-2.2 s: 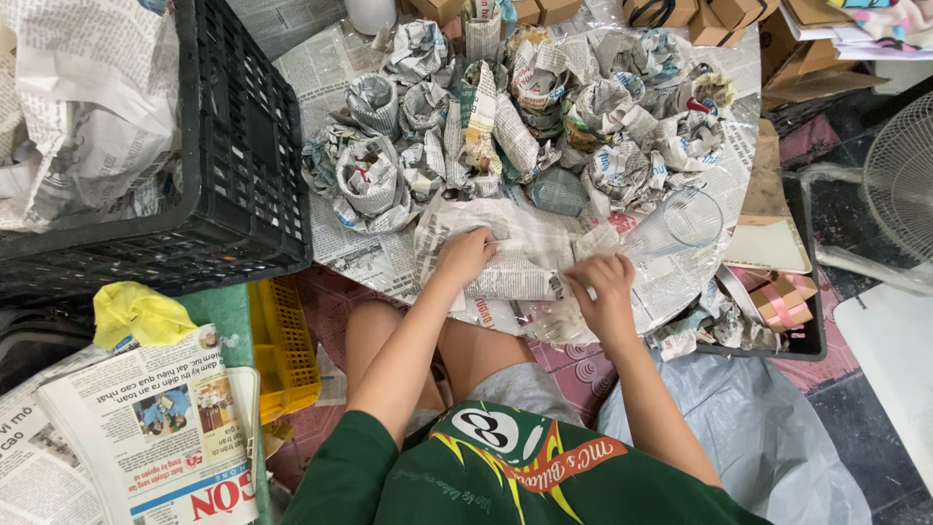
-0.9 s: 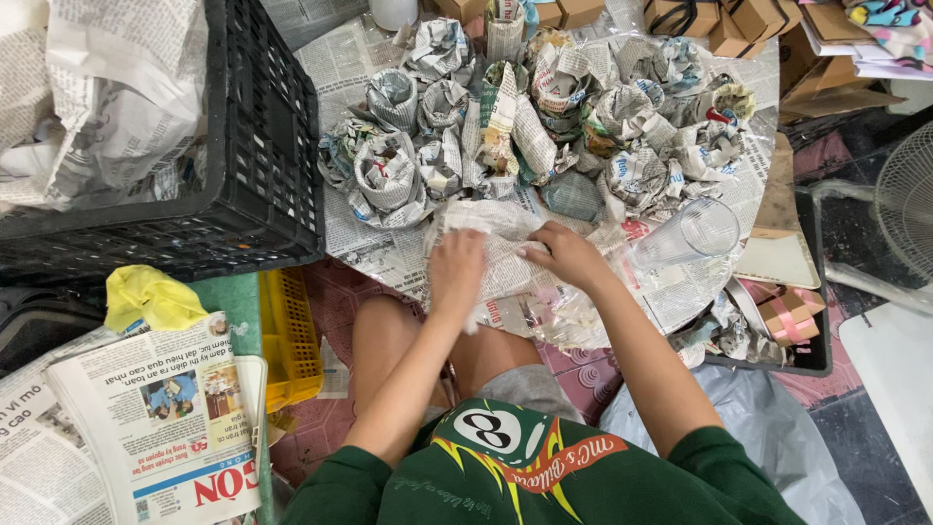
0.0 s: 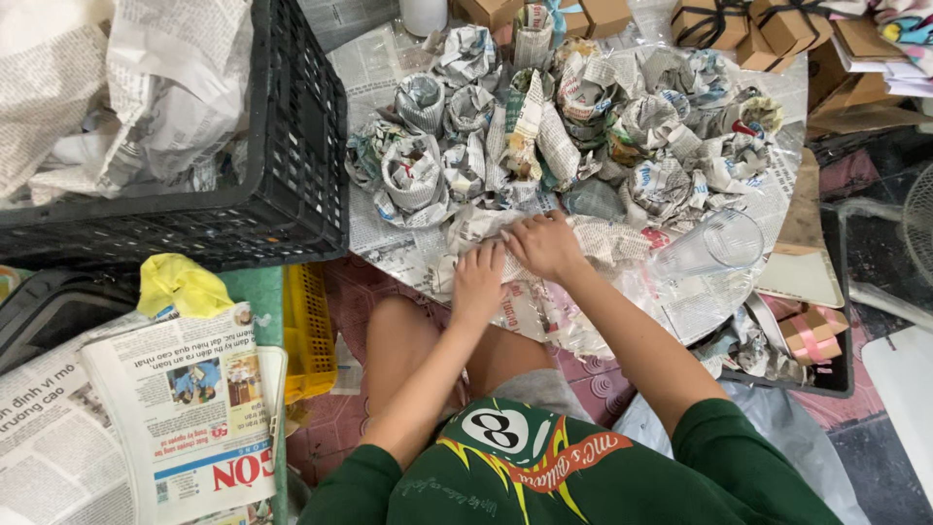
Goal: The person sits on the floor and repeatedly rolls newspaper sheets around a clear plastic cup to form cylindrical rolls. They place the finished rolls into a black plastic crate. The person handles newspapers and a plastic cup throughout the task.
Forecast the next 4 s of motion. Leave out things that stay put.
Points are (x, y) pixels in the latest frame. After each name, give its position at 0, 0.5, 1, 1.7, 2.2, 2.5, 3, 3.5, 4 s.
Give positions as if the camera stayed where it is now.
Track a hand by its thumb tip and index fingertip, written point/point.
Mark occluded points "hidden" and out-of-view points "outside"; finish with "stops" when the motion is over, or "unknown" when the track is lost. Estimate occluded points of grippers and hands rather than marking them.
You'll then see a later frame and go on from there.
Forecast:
clear plastic cup: hidden hidden (500, 274) (516, 263) (517, 269) (514, 263) (528, 262) (573, 266) (593, 242)
small crumpled newspaper sheet: (532, 248) (528, 249) (527, 256) (521, 242) (520, 245) (519, 242) (529, 215) (495, 191) (399, 220)
left hand: (511, 290)/(499, 245) (504, 298)/(487, 247) (501, 300)/(486, 263) (494, 295)/(483, 251) (489, 280)/(480, 252) (480, 280)/(477, 257) (453, 256)/(447, 252) (395, 248)/(394, 253) (318, 265)/(319, 251)
right hand: (509, 241)/(510, 231) (497, 269)/(502, 246) (512, 307)/(506, 255) (538, 245)/(561, 217) (533, 258)/(552, 259) (528, 256)/(541, 259) (552, 269)/(560, 261) (608, 265)/(619, 263) (610, 240)/(620, 243)

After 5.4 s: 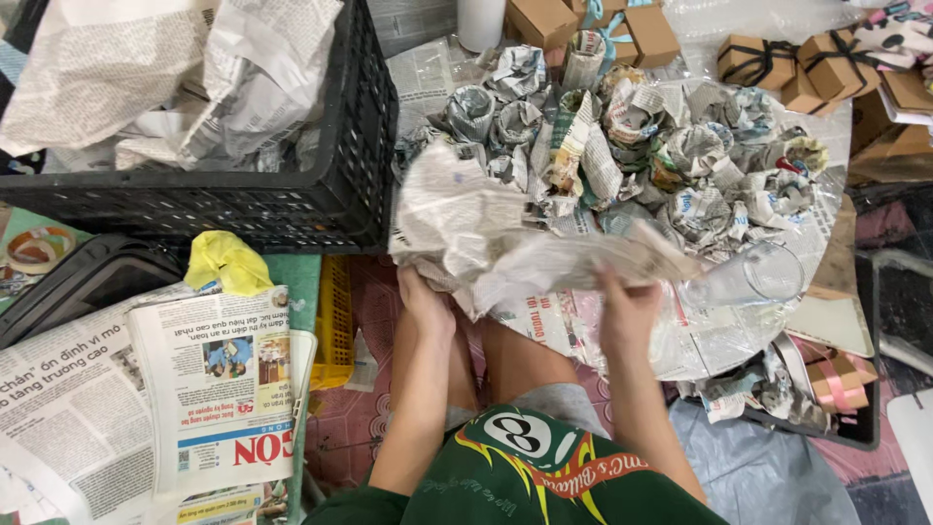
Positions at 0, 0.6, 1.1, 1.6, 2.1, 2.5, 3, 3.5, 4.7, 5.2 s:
clear plastic cup: (630, 227) (630, 227) (630, 227) (630, 227) (630, 227) (630, 227) (682, 282) (661, 271) (649, 248) (647, 243)
small crumpled newspaper sheet: (488, 233) (487, 204) (506, 237) (683, 237) (646, 244) (664, 248) (656, 272) (638, 263) (651, 246) (653, 240)
large beige newspaper sheet: (105, 73) (105, 73) (105, 73) (105, 73) (105, 73) (105, 73) (105, 73) (105, 73) (105, 73) (181, 60)
creased white newspaper sheet: (270, 66) (270, 66) (270, 66) (270, 66) (270, 66) (270, 66) (270, 66) (270, 66) (270, 66) (290, 46)
left hand: (407, 263)/(421, 249) (470, 266)/(454, 248) (496, 257)/(519, 242) (684, 257)/(635, 167) (629, 296)/(626, 226) (625, 249)/(625, 247) (647, 268)/(617, 270) (623, 272)/(608, 269) (232, 55)/outside (240, 51)/outside
right hand: (603, 267)/(620, 252) (498, 257)/(508, 216) (572, 293)/(564, 265) (673, 249)/(718, 212) (637, 269)/(646, 240) (685, 285)/(711, 237) (663, 288)/(660, 260) (649, 289)/(642, 265) (611, 269)/(649, 244) (613, 258)/(652, 241)

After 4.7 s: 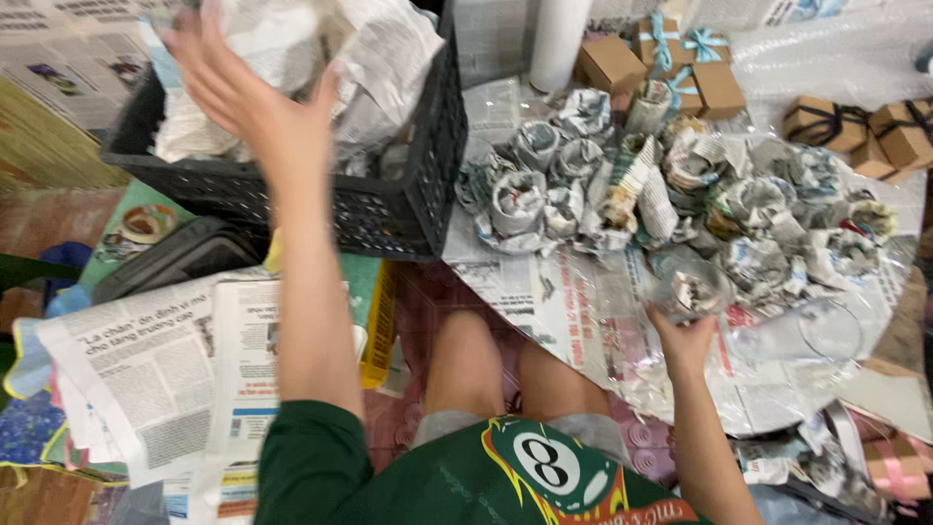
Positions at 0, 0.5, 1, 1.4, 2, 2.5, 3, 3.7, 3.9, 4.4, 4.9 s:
clear plastic cup: (688, 287) (686, 283) (687, 285) (669, 293) (708, 326) (661, 339) (652, 342) (697, 372) (716, 367) (617, 305) (602, 314)
small crumpled newspaper sheet: (691, 289) (693, 283) (688, 286) (666, 297) (698, 327) (654, 337) (650, 339) (696, 374) (713, 371) (609, 307) (596, 314)
large beige newspaper sheet: (241, 88) (293, 81) (288, 109) (299, 114) (587, 248) (553, 318) (541, 333) (536, 321) (540, 311) (549, 323) (537, 320)
creased white newspaper sheet: (382, 66) (385, 76) (389, 86) (455, 109) (537, 147) (553, 238) (516, 278) (413, 414) stops
left hand: (336, 80)/(208, 24) (340, 77)/outside (370, 40)/(376, 16) (425, 158)/(397, 128) (563, 331)/(583, 314) (582, 423)/(583, 376) (484, 273)/(473, 260) (363, 322)/(330, 272) (577, 334)/(576, 301) (597, 356)/(579, 308) (600, 319)/(578, 307)
right hand: (648, 307)/(689, 288) (651, 297)/(692, 285) (648, 301)/(690, 283) (622, 314)/(667, 286) (666, 347)/(675, 303) (648, 359)/(646, 334) (647, 355)/(651, 328) (666, 385)/(682, 370) (670, 390)/(710, 361) (604, 335)/(630, 300) (605, 344)/(629, 309)

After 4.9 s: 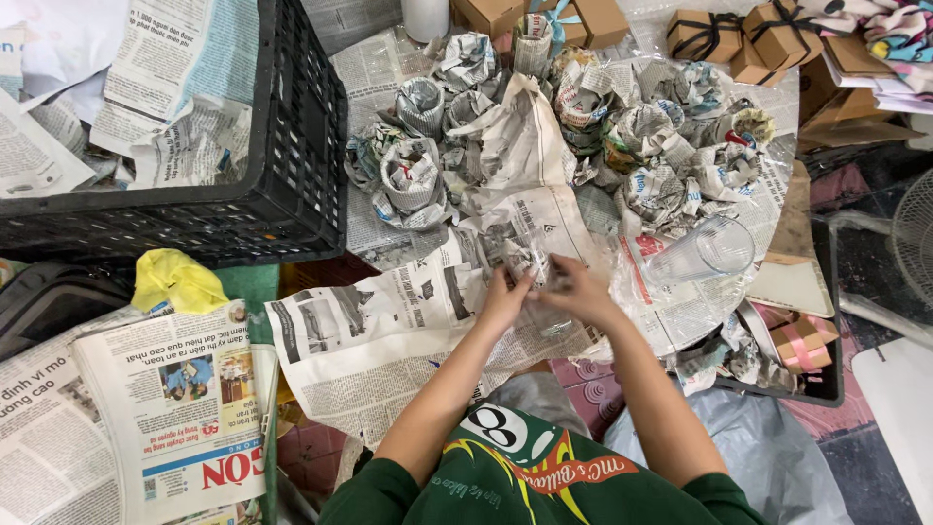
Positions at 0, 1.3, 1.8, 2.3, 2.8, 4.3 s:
large beige newspaper sheet: (474, 284) (458, 289) (463, 286) (474, 274) (484, 272) (490, 267)
left hand: (531, 272)/(510, 264) (522, 268)/(485, 257) (484, 266)/(471, 255) (493, 262)/(484, 245) (499, 242)/(490, 230) (460, 229)/(461, 226)
right hand: (538, 298)/(556, 258) (510, 315)/(501, 289) (500, 273)/(532, 251) (500, 269)/(540, 246) (501, 274)/(530, 233) (502, 243)/(501, 237)

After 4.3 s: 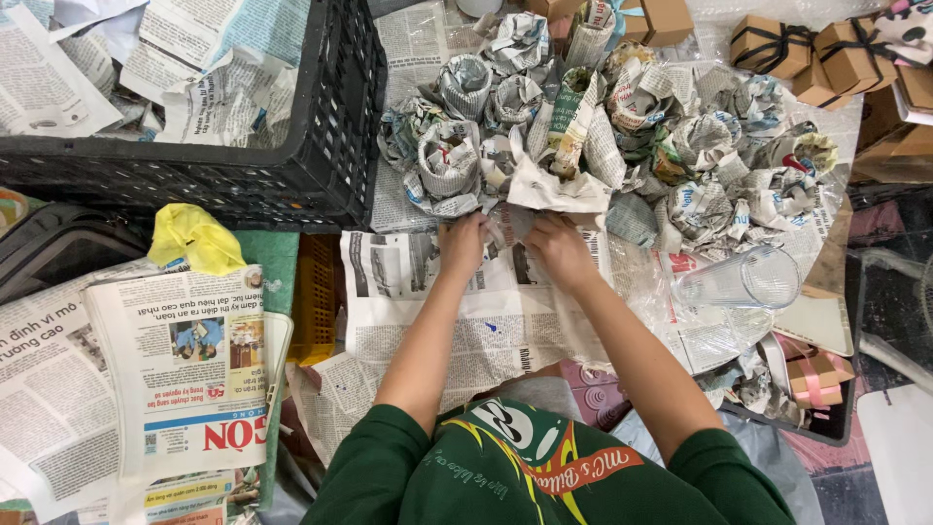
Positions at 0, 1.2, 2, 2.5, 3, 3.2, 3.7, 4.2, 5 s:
large beige newspaper sheet: (510, 270) (515, 279) (536, 264) (552, 248) (551, 251) (554, 252) (548, 243) (509, 247) (492, 271)
torn newspaper piece with photos: hidden hidden hidden (300, 356) (175, 397) (96, 422) stops
left hand: (485, 228)/(486, 225) (459, 236)/(463, 239) (486, 315)/(471, 297) (290, 304)/(263, 285) unknown
right hand: (530, 250)/(530, 244) (522, 267)/(527, 258) (529, 273)/(527, 263) (527, 273)/(528, 261) (542, 258)/(545, 244) (615, 259)/(631, 245) (553, 307)/(594, 266) (571, 306)/(587, 269) (556, 327)/(579, 283)

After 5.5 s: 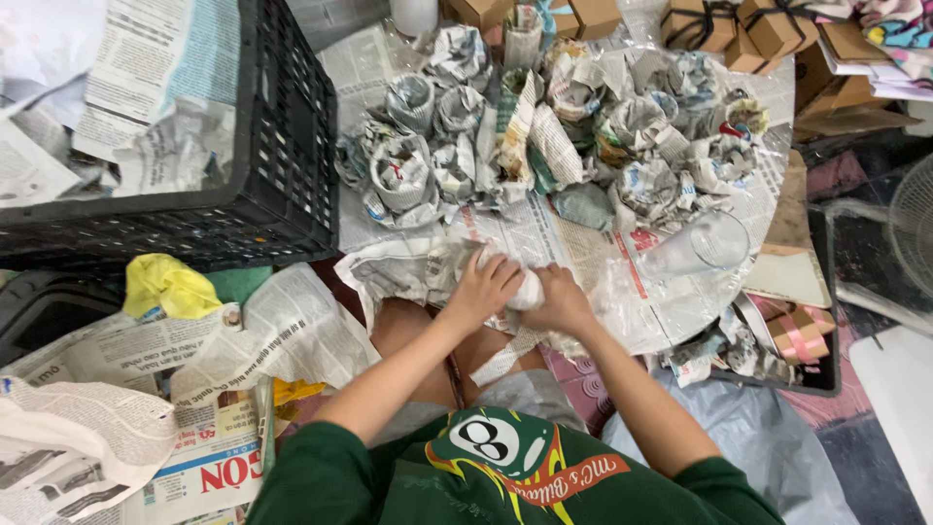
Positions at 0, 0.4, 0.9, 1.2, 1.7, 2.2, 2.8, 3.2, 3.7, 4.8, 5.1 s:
large beige newspaper sheet: (459, 273) (466, 236) (527, 235) (566, 238) (562, 253) (589, 250) (581, 244) (585, 248) (591, 244) (596, 253) (585, 269)
left hand: (506, 300)/(524, 268) (543, 282)/(523, 231) (576, 287)/(569, 251) (588, 302)/(553, 252) (513, 265)/(502, 238) (498, 289)/(501, 285) (560, 345)/(548, 328) (564, 364)/(551, 333) (502, 288)/(509, 282) (578, 296)/(576, 269) (568, 291)/(571, 282)
right hand: (523, 316)/(533, 271) (520, 300)/(549, 270) (536, 300)/(552, 263) (544, 291)/(565, 270) (526, 295)/(551, 276) (547, 291)/(584, 278) (540, 301)/(554, 283) (536, 307)/(548, 284) (552, 306)/(566, 278) (543, 318)/(546, 306) (547, 315)/(554, 295)

